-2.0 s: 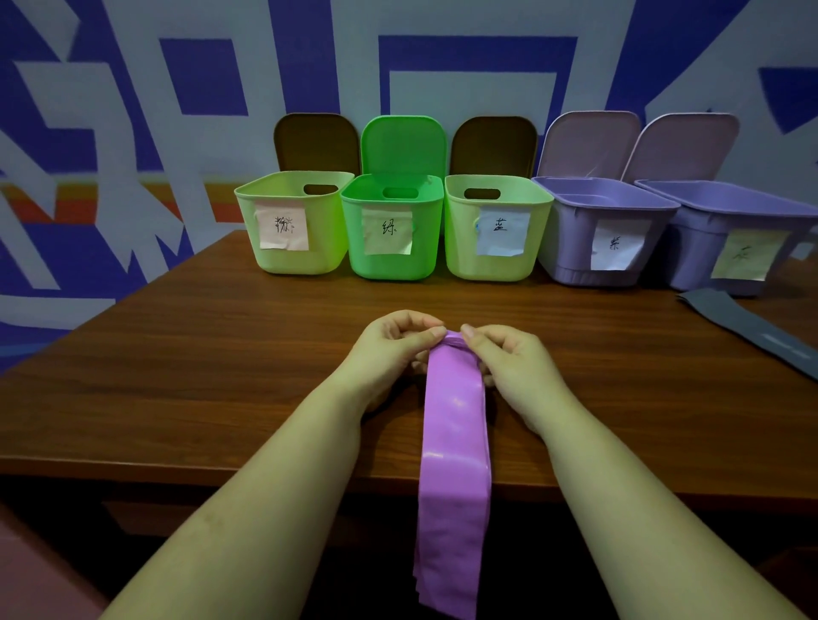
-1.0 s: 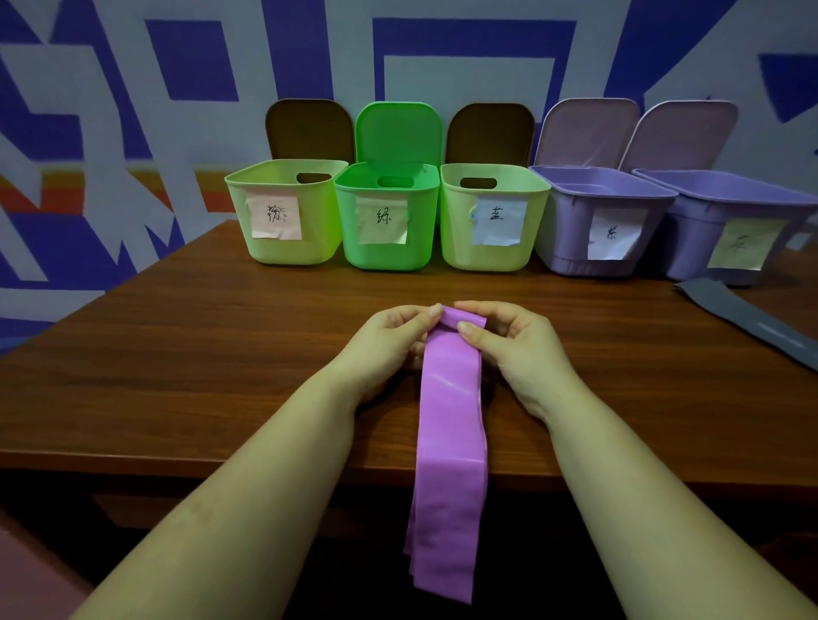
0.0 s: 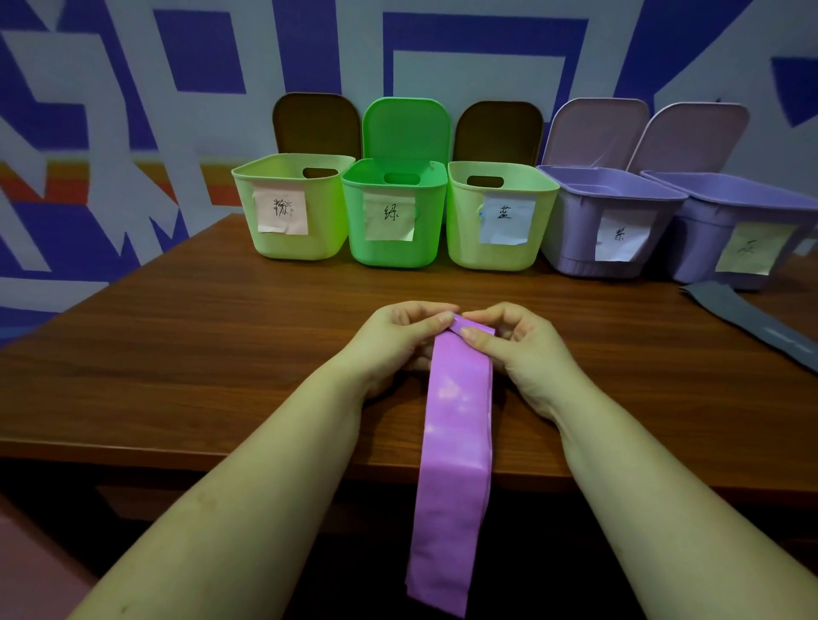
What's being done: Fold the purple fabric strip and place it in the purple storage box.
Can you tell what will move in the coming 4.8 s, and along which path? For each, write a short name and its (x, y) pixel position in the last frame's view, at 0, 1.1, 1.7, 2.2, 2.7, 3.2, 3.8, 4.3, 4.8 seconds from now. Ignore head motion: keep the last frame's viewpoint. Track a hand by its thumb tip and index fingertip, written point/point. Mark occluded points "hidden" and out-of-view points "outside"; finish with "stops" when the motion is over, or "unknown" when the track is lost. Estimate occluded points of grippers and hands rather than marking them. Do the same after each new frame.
purple fabric strip: (455, 447) (456, 439) (458, 441) (457, 445) (454, 446) (451, 475) outside outside outside
left hand: (451, 317)/(462, 313) (457, 313)/(464, 323) (457, 311)/(467, 330) (455, 306)/(465, 336) (452, 312)/(463, 322) (453, 338)/(464, 372) outside/(496, 573) unknown
right hand: (458, 334)/(462, 321) (466, 316)/(456, 327) (465, 329)/(465, 314) (458, 336)/(464, 314) (463, 300)/(460, 340) (465, 369)/(467, 377) outside unknown

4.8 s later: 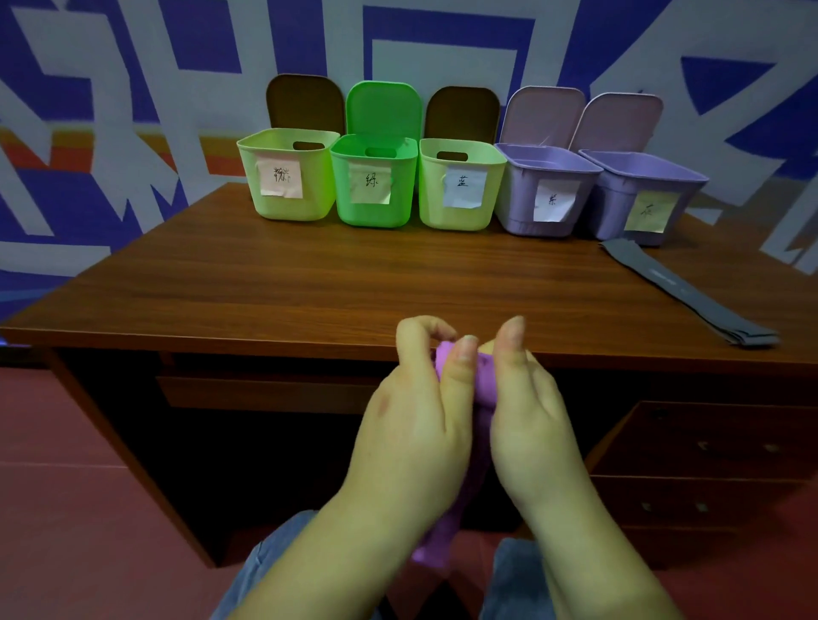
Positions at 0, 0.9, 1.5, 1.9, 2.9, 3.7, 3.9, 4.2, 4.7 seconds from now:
purple fabric strip: (482, 403) (487, 430) (478, 420) (474, 470) (470, 391) (437, 335) (434, 337) (438, 329) (445, 336)
left hand: (478, 343)/(467, 346) (477, 372)/(474, 377) (475, 369)/(495, 364) (474, 349)/(488, 340) (471, 347)/(499, 371) (420, 394)/(421, 396) (412, 396)/(409, 401) (413, 368)/(414, 375) (437, 408)/(444, 409)
right hand: (507, 329)/(442, 361) (532, 353)/(449, 372) (517, 351)/(469, 376) (490, 353)/(475, 385) (476, 238)/(453, 298) (463, 252)/(462, 279) stops

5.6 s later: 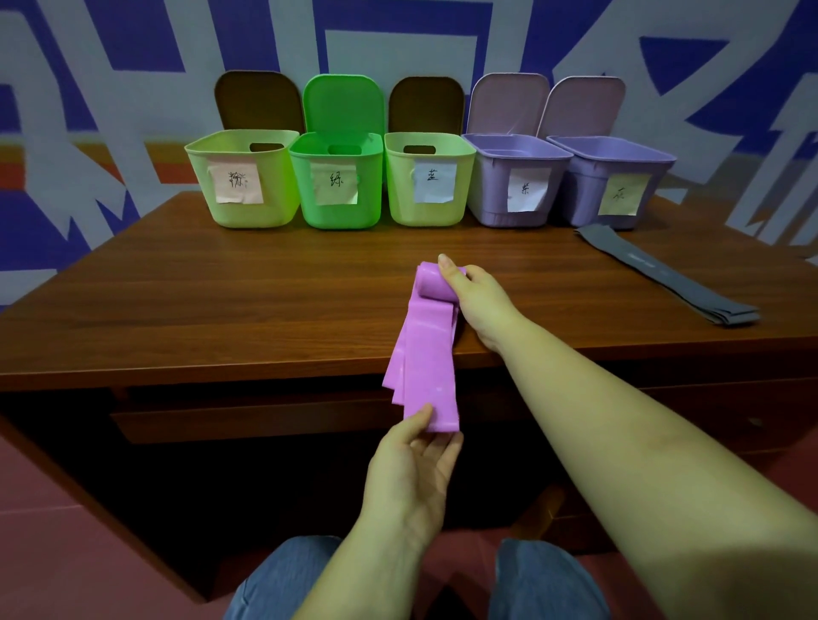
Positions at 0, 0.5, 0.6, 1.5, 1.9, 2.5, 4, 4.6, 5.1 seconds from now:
purple fabric strip: (428, 340) (426, 338) (426, 338) (419, 340) (422, 337) (426, 340) (418, 358) (407, 370) (413, 429)
left hand: (436, 411)/(443, 403) (428, 402)/(432, 397) (429, 400)/(435, 398) (399, 393)/(396, 397) (412, 385)/(408, 380) (410, 399)/(402, 382) (409, 324)/(444, 331) (409, 380)/(437, 377) (429, 457)/(447, 424)
right hand: (440, 254)/(439, 279) (440, 254)/(440, 278) (439, 254)/(438, 279) (440, 254)/(441, 280) (438, 255)/(439, 282) (439, 255)/(442, 282) (388, 252)/(403, 235) (374, 335)/(389, 291) (389, 405)/(399, 353)

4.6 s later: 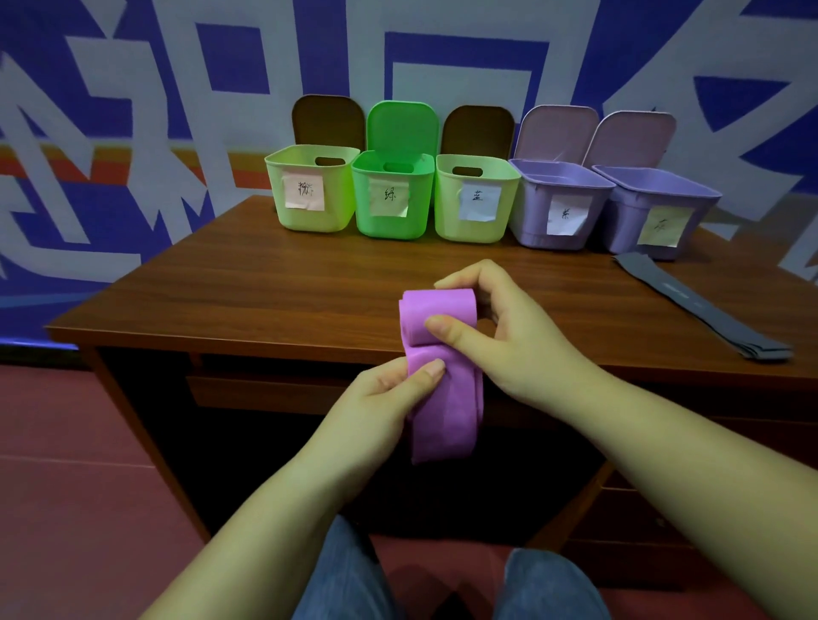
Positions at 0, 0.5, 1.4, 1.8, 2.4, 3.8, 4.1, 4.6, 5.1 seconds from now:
purple fabric strip: (444, 355) (444, 403) (448, 430) (463, 410) (452, 410) (457, 348) (463, 337) (458, 343) (463, 332)
left hand: (444, 363)/(468, 366) (456, 426)/(473, 405) (462, 391)/(482, 400) (428, 357)/(492, 419) (445, 383)/(480, 403) (454, 327)/(475, 337) (453, 326)/(481, 339) (454, 321)/(470, 329) (465, 325)/(467, 305)
right hand: (421, 322)/(435, 290) (427, 381)/(438, 341) (439, 405)/(445, 365) (459, 389)/(462, 344) (456, 426)/(448, 361) (444, 376)/(461, 313) (450, 366)/(465, 299) (451, 380)/(450, 303) (474, 293)/(449, 325)

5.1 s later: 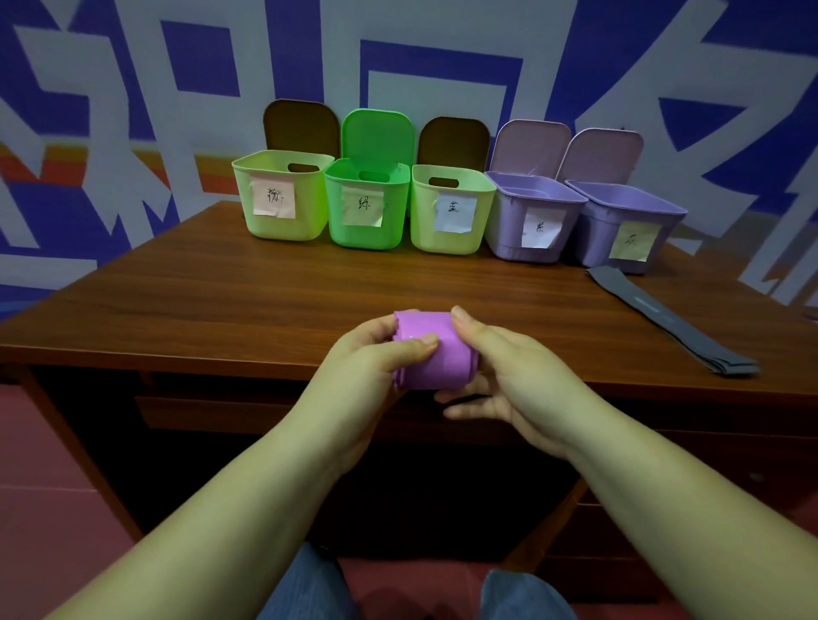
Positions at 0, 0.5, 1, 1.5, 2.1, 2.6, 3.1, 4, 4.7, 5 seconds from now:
purple fabric strip: (435, 352) (431, 339) (437, 342) (424, 319) (422, 326) (420, 332) (422, 321) (453, 321) (446, 280) (435, 231)
left hand: (437, 344)/(439, 322) (416, 293)/(418, 286) (413, 299)/(433, 299) (433, 285)/(417, 290) (429, 308)/(421, 305) (394, 287)/(418, 291) (399, 259)/(430, 291) (456, 362)/(450, 299) (450, 301)/(446, 263) (438, 249)/(435, 222)
right hand: (445, 310)/(420, 343) (432, 349)/(434, 311) (441, 317)/(440, 337) (413, 313)/(422, 295) (395, 361)/(409, 336) (396, 352)/(399, 293) (418, 344)/(416, 299) (496, 339)/(466, 293) (472, 280)/(454, 261) (450, 222)/(439, 222)

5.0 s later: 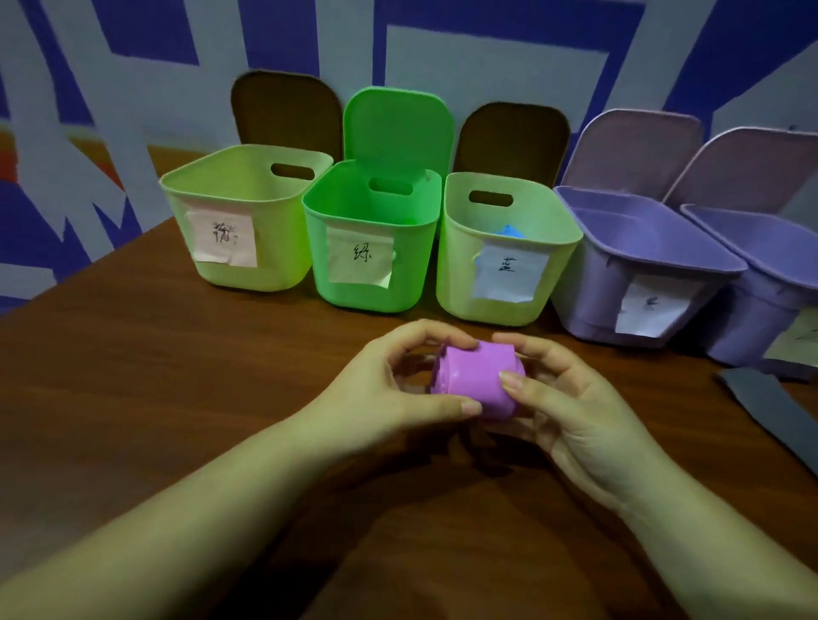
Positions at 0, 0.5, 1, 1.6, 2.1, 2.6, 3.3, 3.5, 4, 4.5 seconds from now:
purple fabric strip: (478, 378) (529, 127) (655, 2) (650, 105) (621, 185) (619, 242) (625, 256) stops
left hand: (481, 415)/(479, 351) (531, 157)/(520, 116) outside (668, 102)/(665, 69) (643, 182)/(633, 164) (629, 249)/(621, 236) (626, 259)/(620, 256) (626, 257)/(609, 240) (614, 257)/(603, 248) (635, 236)/(633, 208)
right hand: (517, 399)/(487, 343) (556, 83)/(528, 113) (662, 21)/(647, 3) (663, 112)/(647, 99) (637, 191)/(625, 168) (658, 214)/(638, 206) (658, 223)/(635, 206) (658, 222)/(635, 209) (668, 207)/(636, 213) (672, 206)/(670, 171)

